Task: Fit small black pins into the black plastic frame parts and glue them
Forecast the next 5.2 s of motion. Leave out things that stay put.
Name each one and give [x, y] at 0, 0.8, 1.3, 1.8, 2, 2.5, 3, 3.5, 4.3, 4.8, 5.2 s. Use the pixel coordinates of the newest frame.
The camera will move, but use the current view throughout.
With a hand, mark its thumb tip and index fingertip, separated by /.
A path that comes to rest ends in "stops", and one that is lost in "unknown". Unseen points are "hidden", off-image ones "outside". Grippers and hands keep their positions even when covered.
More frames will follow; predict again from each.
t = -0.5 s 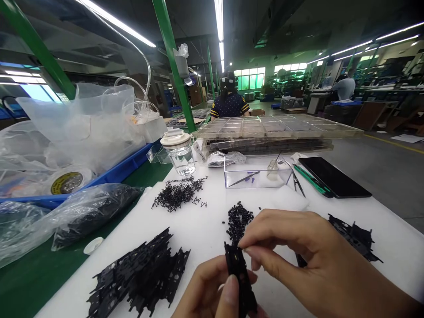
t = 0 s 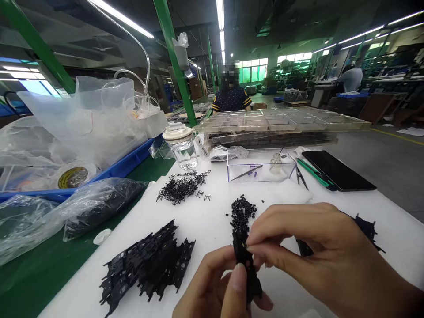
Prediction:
black plastic frame part: [246, 267] [253, 277] [255, 267] [252, 265] [252, 265] [254, 266] [256, 267] [263, 277] [241, 277] [221, 271] [223, 269]
right hand: [252, 246]/[249, 257] [250, 258]/[255, 270] [252, 251]/[254, 258] [254, 251]/[252, 259] [255, 250]/[254, 261] [255, 248]/[255, 259] [255, 254]/[257, 263] [251, 252]/[240, 239] [256, 216]/[240, 200] [256, 223]/[247, 228] [257, 216]/[252, 225]

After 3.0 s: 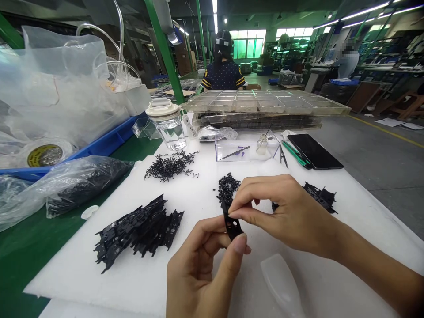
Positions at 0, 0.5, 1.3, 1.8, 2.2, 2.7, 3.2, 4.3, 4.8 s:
black plastic frame part: [233, 226] [237, 232] [219, 233] [203, 229] [205, 228] [211, 229] [212, 232] hidden [213, 232]
left hand: [241, 232]/[238, 225] [246, 237]/[246, 232] [209, 222]/[228, 234] [192, 216]/[212, 233] [194, 215]/[214, 231] [200, 216]/[218, 233] [205, 219]/[217, 236] unknown
right hand: [233, 216]/[234, 223] [229, 214]/[221, 206] [235, 185]/[223, 174] [238, 196]/[230, 200] [239, 190]/[234, 198] [255, 192]/[251, 200] [247, 197]/[246, 206] [254, 192]/[253, 203] [246, 200]/[243, 212]

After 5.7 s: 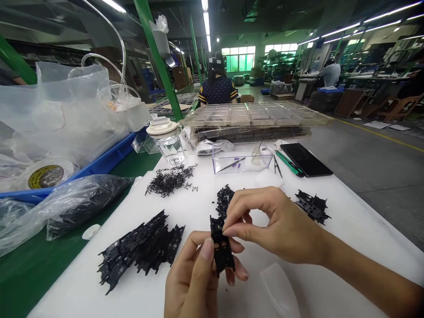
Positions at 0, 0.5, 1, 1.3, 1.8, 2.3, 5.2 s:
right hand: [224, 233]/[225, 237] [225, 233]/[226, 237] [224, 232]/[227, 238] [225, 233]/[229, 242] stops

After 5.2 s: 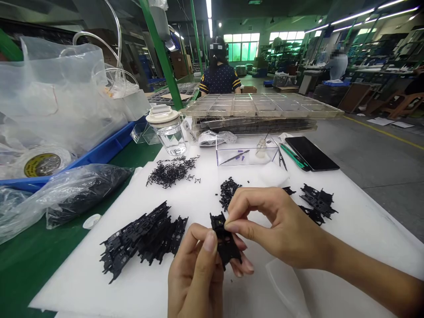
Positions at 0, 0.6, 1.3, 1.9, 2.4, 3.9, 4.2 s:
black plastic frame part: [225, 240] [228, 238] [224, 239] [231, 244] [231, 245] [235, 252] [234, 252]
left hand: [215, 227]/[225, 250] [218, 229]/[230, 252] [215, 227]/[227, 249] [222, 230]/[236, 252] [225, 230]/[233, 252] [241, 248]/[238, 236] [243, 249]/[237, 239]
right hand: [227, 227]/[237, 236] [230, 230]/[241, 238] [228, 210]/[222, 207] [225, 227]/[211, 222] [227, 230]/[220, 227] [231, 221]/[242, 234] [228, 222]/[240, 235]

